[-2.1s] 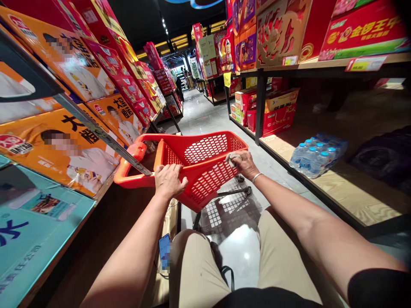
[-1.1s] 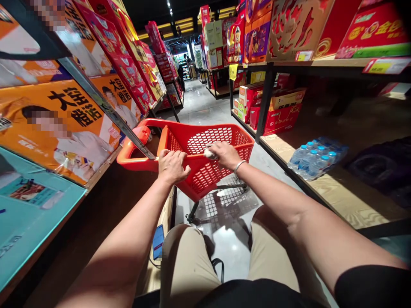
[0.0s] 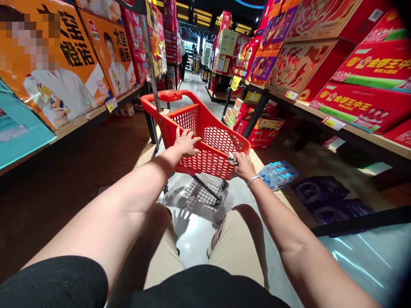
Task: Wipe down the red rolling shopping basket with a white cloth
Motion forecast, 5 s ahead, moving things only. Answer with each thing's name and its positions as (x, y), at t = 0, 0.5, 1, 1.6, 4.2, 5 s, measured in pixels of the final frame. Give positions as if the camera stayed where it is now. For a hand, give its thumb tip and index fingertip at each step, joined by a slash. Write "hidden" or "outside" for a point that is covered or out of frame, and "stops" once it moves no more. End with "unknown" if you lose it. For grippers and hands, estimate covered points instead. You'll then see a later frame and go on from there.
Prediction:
red rolling shopping basket: (199, 142) (190, 139) (185, 131) (183, 132) (179, 137) (178, 135)
white cloth: (232, 158) (227, 153) (201, 160) (198, 159) (217, 161) (187, 167)
left hand: (199, 151)/(201, 141) (206, 157)/(202, 151) (194, 154)/(192, 149) (194, 153)/(191, 149) (178, 154)/(181, 150) (178, 155)/(181, 147)
right hand: (235, 164)/(231, 156) (232, 159)/(224, 151) (208, 167)/(200, 159) (203, 168)/(196, 157) (211, 161)/(218, 154) (193, 170)/(184, 162)

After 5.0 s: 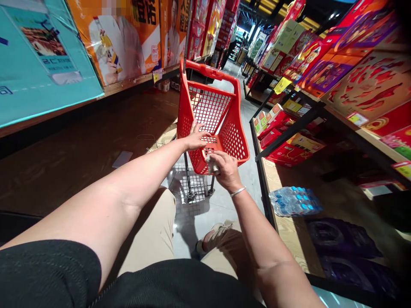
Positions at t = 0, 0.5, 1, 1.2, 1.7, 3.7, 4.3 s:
white cloth: (211, 163) (233, 164) (222, 166) (223, 162) (239, 160) (229, 163) (238, 127)
left hand: (205, 146)/(210, 138) (204, 145)/(208, 137) (216, 165)/(217, 163) (210, 165)/(213, 163) (200, 161)/(202, 157) (216, 159)/(217, 156) (212, 161)/(213, 157)
right hand: (216, 167)/(210, 156) (226, 165)/(229, 156) (226, 169)/(225, 157) (223, 170)/(221, 161) (231, 162)/(238, 155) (227, 162)/(232, 154) (233, 131)/(240, 122)

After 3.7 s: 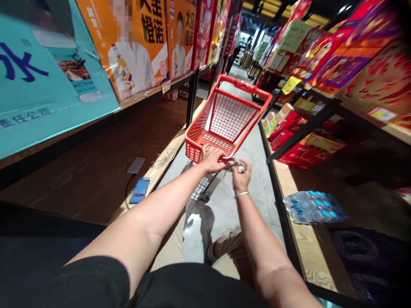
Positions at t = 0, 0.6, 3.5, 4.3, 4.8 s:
white cloth: (238, 166) (247, 129) (239, 147) (217, 148) (203, 148)
left hand: (225, 162)/(226, 159) (221, 164)/(221, 160) (213, 163)/(214, 159) (211, 161)/(205, 162) (207, 160)/(202, 157)
right hand: (237, 165)/(241, 157) (241, 133)/(249, 124) (233, 151)/(238, 141) unknown

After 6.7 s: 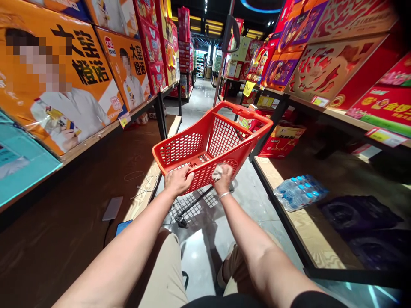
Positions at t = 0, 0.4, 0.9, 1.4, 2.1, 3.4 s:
red rolling shopping basket: (207, 151) (207, 154) (209, 154) (210, 155) (207, 155) (201, 159)
white cloth: (218, 173) (244, 148) (226, 153) (219, 158) (213, 172) (236, 156)
left hand: (192, 173)/(190, 172) (189, 170)/(187, 173) (188, 169)/(187, 172) (188, 169)/(185, 174) (204, 172)/(204, 160) (193, 165)/(190, 164)
right hand: (218, 173)/(219, 165) (241, 151)/(244, 140) (226, 152)/(223, 149) (225, 155)/(220, 151) (211, 177)/(207, 175) (240, 156)/(235, 152)

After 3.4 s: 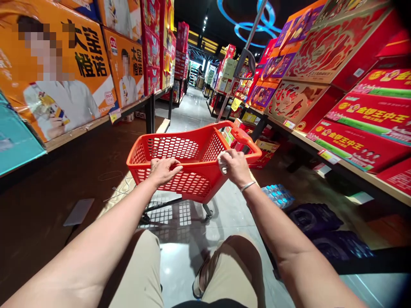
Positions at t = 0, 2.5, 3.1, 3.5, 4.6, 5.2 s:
red rolling shopping basket: (189, 163) (188, 165) (190, 168) (194, 168) (200, 170) (198, 169)
white cloth: (222, 162) hidden (213, 159) (250, 165) (256, 165) (233, 164)
left hand: (182, 167)/(179, 167) (212, 175)/(207, 173) (208, 173)/(201, 160) (206, 172)/(206, 168) (199, 178)/(198, 176) (206, 169)/(203, 156)

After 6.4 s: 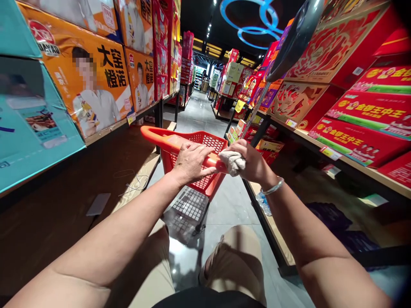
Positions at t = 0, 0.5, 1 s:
white cloth: (232, 162) (230, 165) (213, 154)
left hand: (217, 169)/(214, 152) (206, 170)/(211, 153) (206, 157)/(205, 135)
right hand: (222, 164)/(223, 159) (225, 165)/(222, 160) (208, 151)/(208, 149)

